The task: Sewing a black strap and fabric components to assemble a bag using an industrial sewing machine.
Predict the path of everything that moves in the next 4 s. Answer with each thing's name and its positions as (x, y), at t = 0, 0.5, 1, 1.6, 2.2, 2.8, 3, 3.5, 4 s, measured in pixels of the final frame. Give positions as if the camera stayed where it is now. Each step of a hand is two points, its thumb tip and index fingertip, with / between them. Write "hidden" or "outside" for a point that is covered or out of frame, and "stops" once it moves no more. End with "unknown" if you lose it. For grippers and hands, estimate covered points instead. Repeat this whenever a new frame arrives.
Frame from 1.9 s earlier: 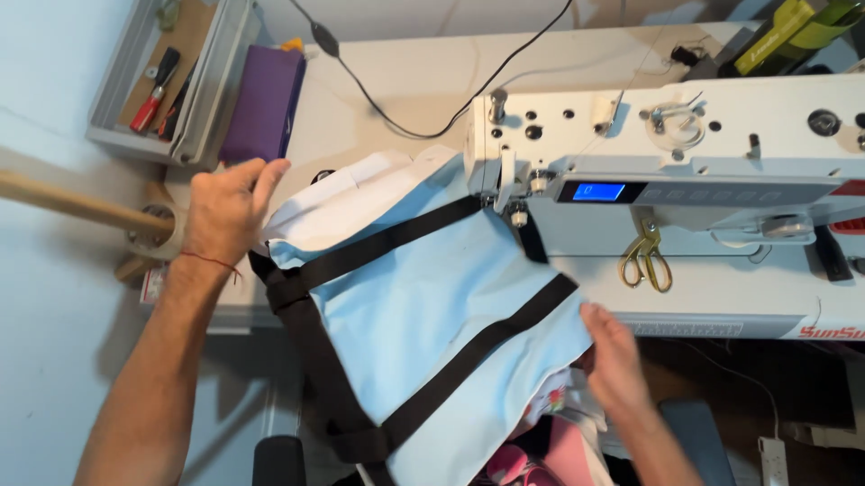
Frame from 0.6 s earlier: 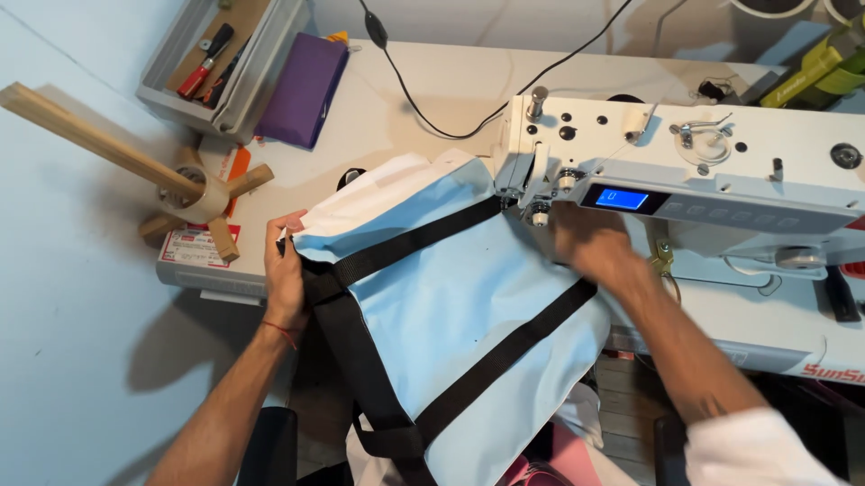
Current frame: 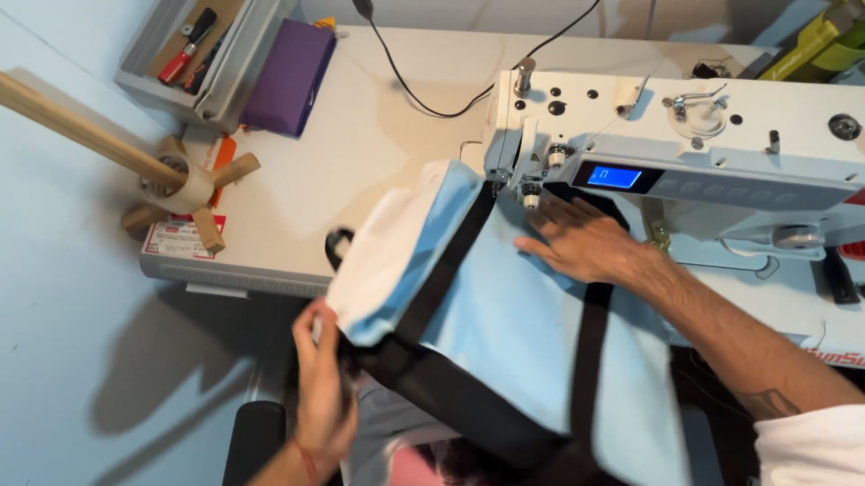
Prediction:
light blue, white and black bag with black straps: (500, 324) (534, 305) (536, 309) (544, 293) (537, 280) (537, 285) (539, 288) (539, 294) (539, 312)
left hand: (320, 311)/(329, 300) (324, 247)/(332, 242) (411, 137)/(448, 174) (421, 197)/(429, 212) (469, 211)/(484, 209) (473, 226)/(481, 223) (482, 223)/(478, 216) (481, 239)/(482, 208) (480, 250)/(477, 215)
right hand: (517, 246)/(530, 212) (553, 309)/(534, 261) (591, 426)/(591, 412) (642, 330)/(603, 285) (583, 316)/(555, 302) (504, 251)/(495, 215) (502, 257)/(488, 208) (499, 260)/(493, 210) (496, 263)/(495, 217)

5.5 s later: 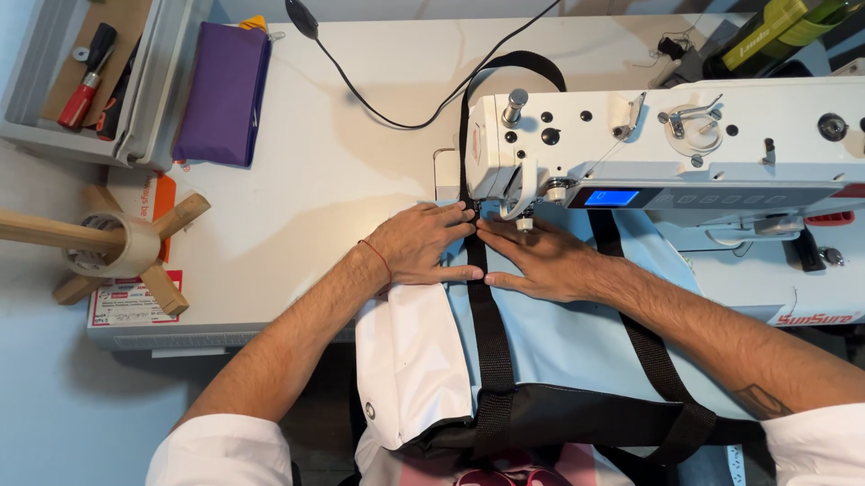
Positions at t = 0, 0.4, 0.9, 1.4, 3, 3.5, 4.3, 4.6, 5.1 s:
light blue, white and black bag with black straps: (543, 340) (540, 341) (537, 340) (537, 341) (532, 332) (534, 327) (526, 292) (526, 313) (534, 325)
left hand: (477, 279)/(465, 225) (475, 276)/(465, 224) (473, 274)/(465, 222) (474, 265)/(463, 221) (474, 249)/(468, 224) (479, 238)/(477, 217) (471, 219)/(456, 220) (480, 222)/(476, 218) (447, 257)/(467, 219)

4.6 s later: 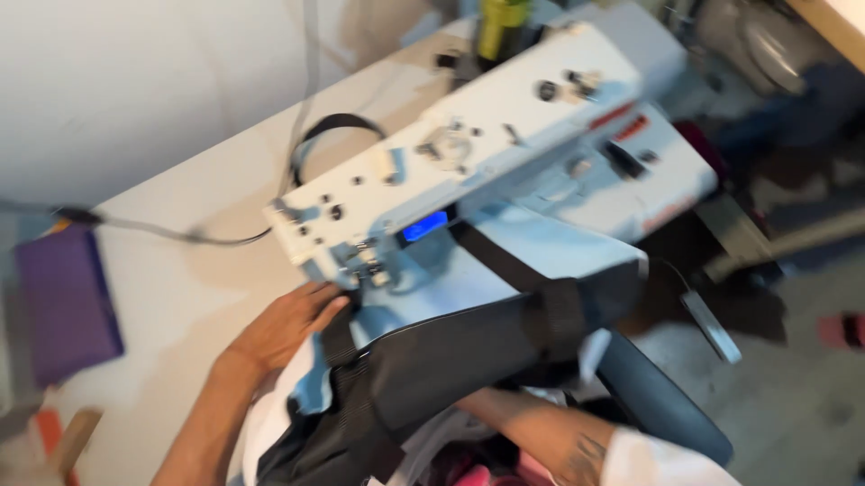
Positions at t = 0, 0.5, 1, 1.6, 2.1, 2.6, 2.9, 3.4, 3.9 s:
light blue, white and black bag with black straps: (439, 351) (439, 364) (428, 369) (433, 365) (422, 355) (430, 361) (428, 359) (431, 364) (439, 367)
left hand: (340, 303)/(345, 296) (337, 343)/(341, 298) (347, 342)/(337, 308) (344, 342)/(336, 310) (343, 339)/(336, 310) (345, 334)/(342, 306) (308, 316)/(351, 319) (347, 311)/(351, 320) (354, 320)/(331, 309)

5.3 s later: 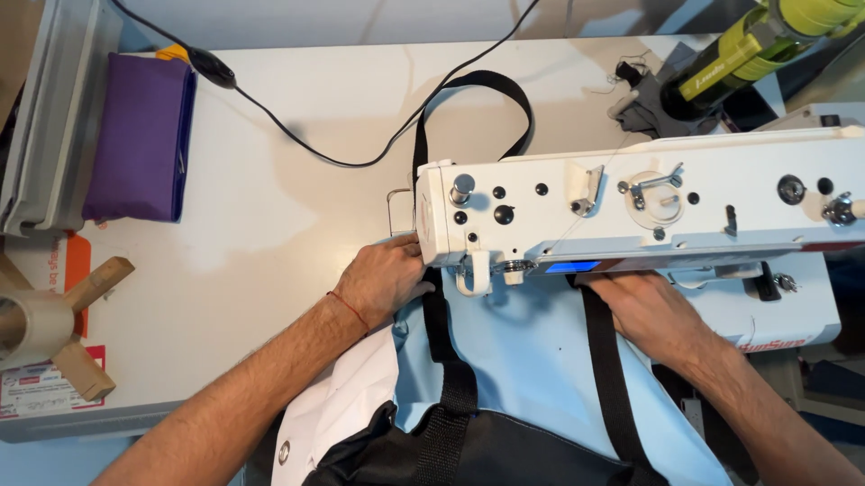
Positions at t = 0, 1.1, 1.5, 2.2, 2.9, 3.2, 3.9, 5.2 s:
light blue, white and black bag with black straps: (493, 392) (497, 390) (494, 387) (495, 389) (497, 386) (498, 387) (495, 379) (494, 374)
left hand: (426, 290)/(412, 268) (426, 287)/(419, 259) (421, 283)/(418, 258) (423, 282)/(413, 264) (425, 285)/(412, 261) (425, 280)/(416, 252) (426, 274)/(416, 246) (434, 273)/(409, 243)
right hand: (596, 303)/(590, 282) (567, 316)/(542, 316) (463, 323)/(450, 286) (461, 324)/(441, 283) (470, 319)/(443, 273) (476, 318)/(450, 271) (465, 309)/(455, 282) (473, 302)/(498, 299)

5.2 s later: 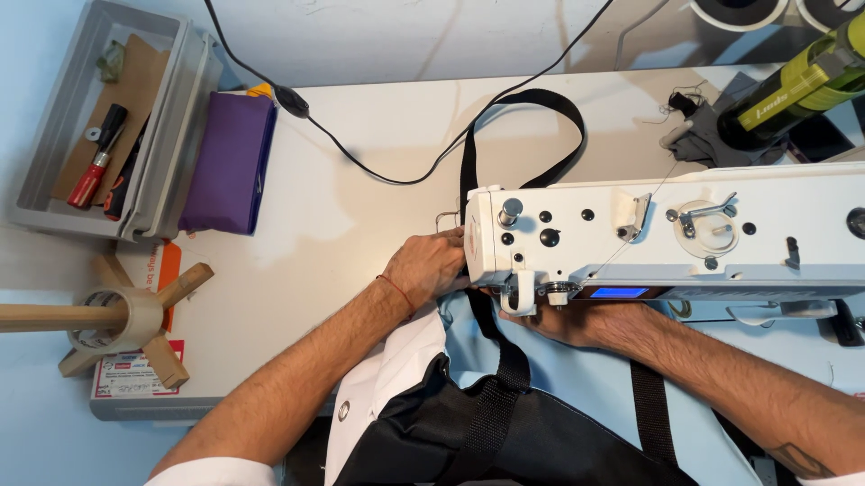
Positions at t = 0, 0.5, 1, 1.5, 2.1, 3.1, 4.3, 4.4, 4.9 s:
light blue, white and black bag with black straps: (534, 392) (532, 382) (529, 370) (534, 377) (532, 375) (532, 371) (528, 385) (529, 394) (530, 392)
left hand: (475, 289)/(452, 260) (480, 283)/(463, 257) (478, 285)/(454, 253) (476, 286)/(453, 255) (474, 282)/(453, 259) (473, 279)/(454, 254) (473, 280)/(465, 246) stops
right hand: (513, 318)/(538, 317) (517, 314)/(528, 299) (515, 317)/(511, 288) (515, 319)/(500, 284) (533, 322)/(524, 273) (569, 245)/(528, 259) (824, 407)/(802, 361) (734, 384)/(721, 339) (657, 318)/(657, 313)

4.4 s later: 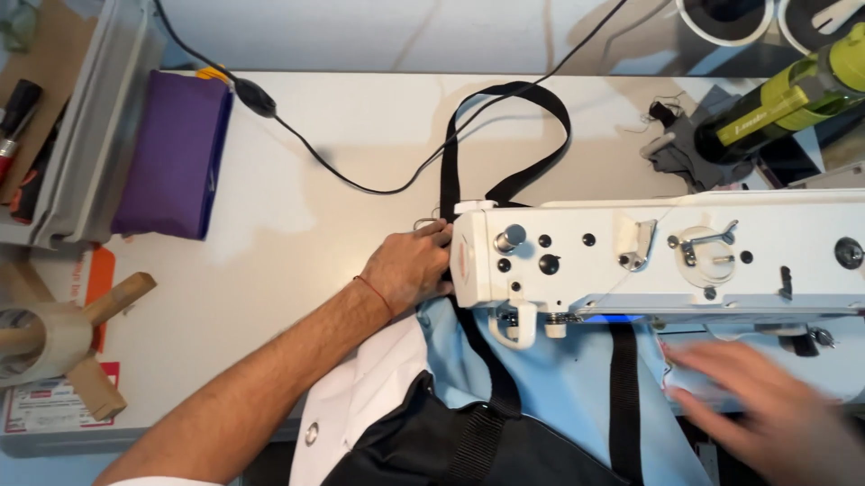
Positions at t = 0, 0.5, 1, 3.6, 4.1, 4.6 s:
light blue, white and black bag with black straps: (503, 405) (503, 401) (508, 402) (510, 395) (512, 391) (488, 394)
left hand: (447, 284)/(437, 254) (442, 283)/(437, 248) (447, 283)/(447, 234) (449, 283)/(453, 231) (450, 285)/(453, 230) (440, 276)/(442, 247)
right hand: (701, 395)/(691, 351) (629, 324)/(629, 319) (626, 322)/(622, 319) unknown

